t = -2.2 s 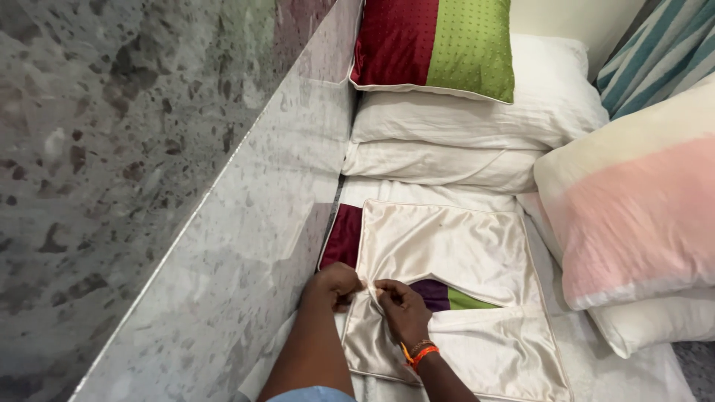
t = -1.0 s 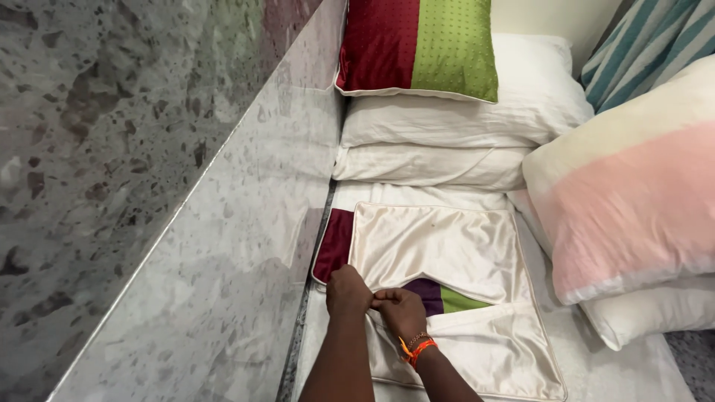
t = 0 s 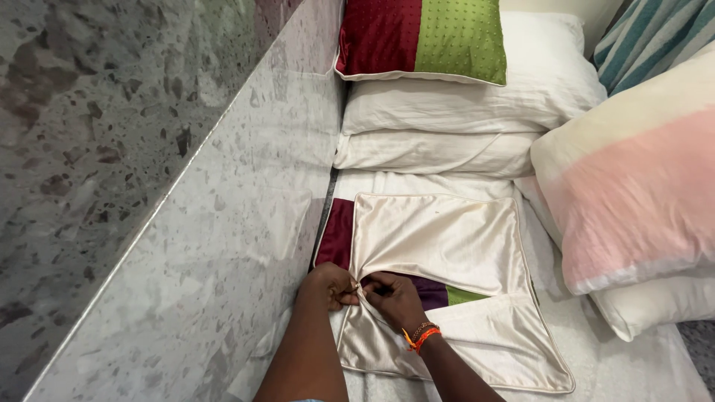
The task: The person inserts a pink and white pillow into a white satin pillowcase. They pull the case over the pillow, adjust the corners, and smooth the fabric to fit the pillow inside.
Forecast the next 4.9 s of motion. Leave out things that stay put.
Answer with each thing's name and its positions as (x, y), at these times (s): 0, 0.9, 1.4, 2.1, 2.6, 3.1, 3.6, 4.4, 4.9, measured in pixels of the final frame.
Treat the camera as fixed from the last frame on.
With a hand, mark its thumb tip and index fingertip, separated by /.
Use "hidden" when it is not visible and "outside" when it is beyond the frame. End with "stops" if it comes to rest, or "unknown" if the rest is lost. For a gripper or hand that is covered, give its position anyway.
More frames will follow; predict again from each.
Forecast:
left hand: (354, 283)/(358, 288) (359, 284)/(364, 287) (362, 283)/(369, 285) (363, 280)/(366, 280) (377, 273)/(372, 283) (368, 276)/(367, 281) (378, 283)/(362, 293) (356, 283)/(348, 289) (346, 284)/(340, 279)
right hand: (366, 294)/(363, 283) (368, 284)/(366, 284) (378, 283)/(375, 287) (375, 284)/(377, 282) (375, 283)/(377, 299) (369, 282)/(371, 295) (373, 282)/(375, 291) (374, 285)/(379, 293) (376, 289)/(382, 297)

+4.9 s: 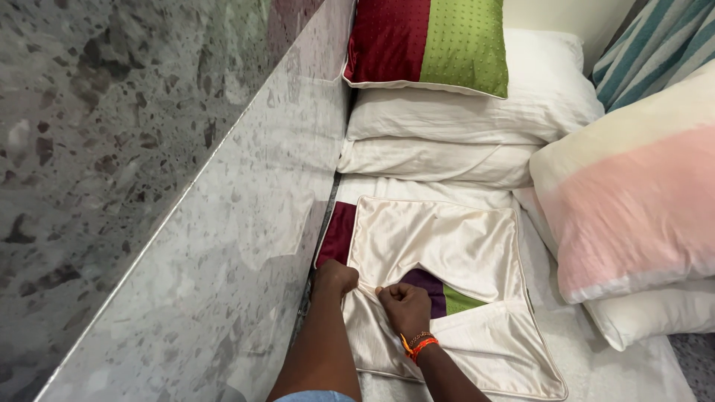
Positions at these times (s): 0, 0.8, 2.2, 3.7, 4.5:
left hand: (348, 283)/(342, 279) (345, 279)/(339, 278) (393, 310)/(379, 288) (382, 299)/(382, 286) (393, 290)/(369, 279)
right hand: (378, 289)/(383, 298) (391, 293)/(396, 304) (495, 302)/(487, 282) (451, 324)/(445, 315) (461, 308)/(454, 296)

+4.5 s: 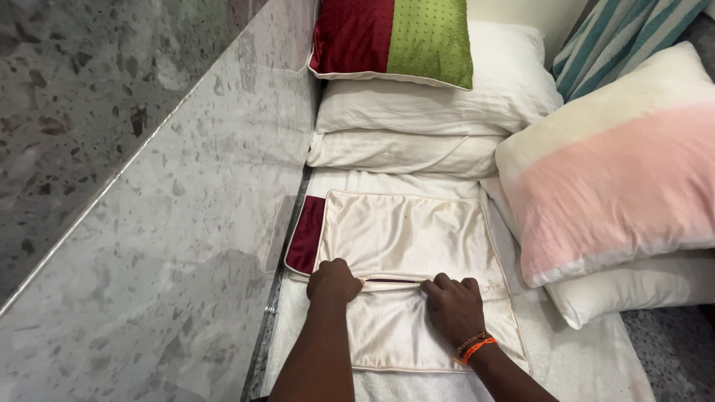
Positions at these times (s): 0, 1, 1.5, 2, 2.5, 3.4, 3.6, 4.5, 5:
left hand: (364, 284)/(340, 273) (359, 276)/(341, 275) (358, 283)/(339, 275) (366, 286)/(342, 275) (361, 287)/(344, 276) (374, 291)/(338, 273) (381, 290)/(336, 275) (387, 289)/(339, 274) (395, 290)/(375, 278)
right hand: (431, 298)/(424, 287) (356, 282)/(363, 284) (363, 282)/(367, 288) (370, 283)/(373, 286) (374, 288)/(377, 291) (387, 289)/(389, 291) (387, 291)/(390, 294) (400, 292)/(403, 291) (413, 301)/(416, 295)

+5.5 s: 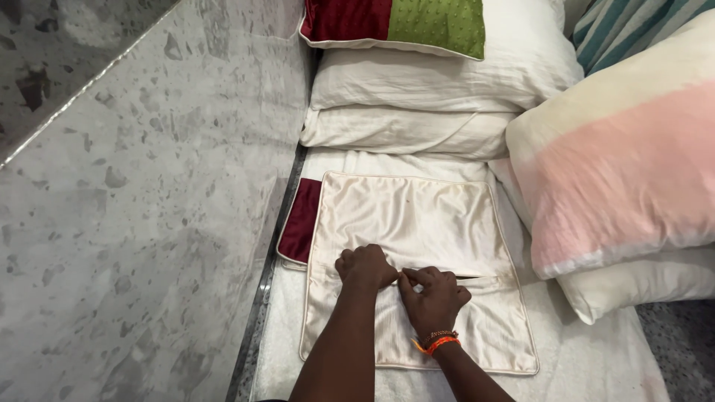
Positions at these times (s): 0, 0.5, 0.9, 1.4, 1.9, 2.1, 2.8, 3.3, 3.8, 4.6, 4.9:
left hand: (397, 275)/(375, 264) (403, 273)/(374, 263) (406, 273)/(373, 260) (408, 275)/(375, 264) (415, 274)/(374, 260) (413, 274)/(374, 262) (420, 271)/(397, 258) (418, 271)/(400, 246) (426, 268)/(413, 245) (400, 317)/(410, 279) (400, 320)/(401, 317)
right hand: (401, 277)/(405, 274) (409, 275)/(412, 279) (413, 272)/(416, 276) (420, 272)/(425, 275) (421, 275)/(425, 278) (421, 273)/(425, 276) (429, 274)/(433, 277) (435, 275)/(439, 276) (444, 278)/(455, 272) (448, 288)/(453, 283) (446, 286)/(449, 286)

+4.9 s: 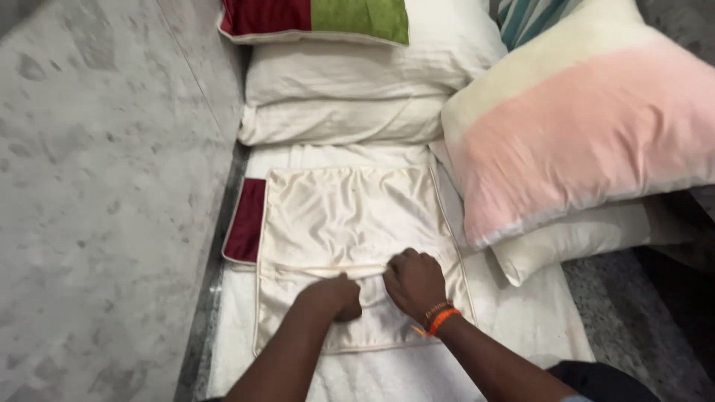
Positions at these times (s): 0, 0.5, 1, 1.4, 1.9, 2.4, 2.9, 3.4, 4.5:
left hand: (348, 308)/(351, 304) (361, 281)/(359, 275) (373, 274)/(368, 265) (373, 272)/(374, 269) (374, 276)/(369, 269) (380, 267)/(369, 269) (383, 268)/(366, 265) (389, 268)/(365, 256) (394, 268)/(369, 263)
right hand: (387, 270)/(391, 270) (384, 267)/(393, 272) (382, 273)/(391, 273) (385, 268)/(390, 270) (386, 270)/(390, 272) (386, 267)/(394, 268) (388, 267)/(397, 267) (396, 266)/(405, 268) (405, 266)/(412, 269)

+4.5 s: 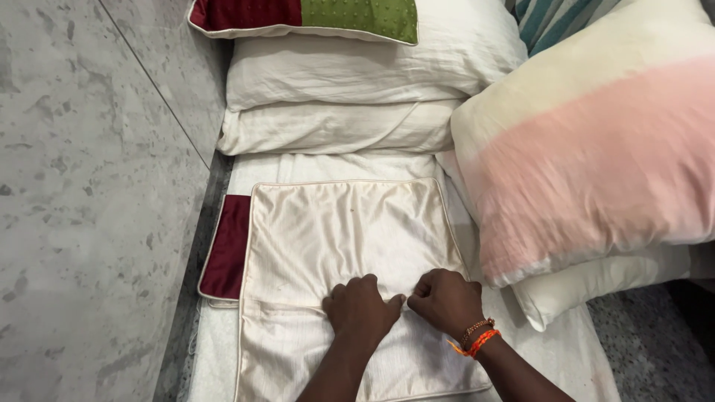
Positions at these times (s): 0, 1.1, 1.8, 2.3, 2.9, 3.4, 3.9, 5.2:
left hand: (402, 302)/(372, 294) (396, 308)/(417, 297) (399, 317)/(427, 304) (399, 315)/(429, 302) (398, 320)/(434, 291) (400, 320)/(435, 296) (403, 320)/(430, 297) (427, 298)/(427, 292)
right hand: (414, 300)/(422, 302) (421, 300)/(434, 302) (437, 295)/(446, 293) (440, 295)/(447, 294) (460, 306)/(441, 298) (446, 289)/(464, 297) (445, 291)/(459, 296) (443, 295)/(447, 291)

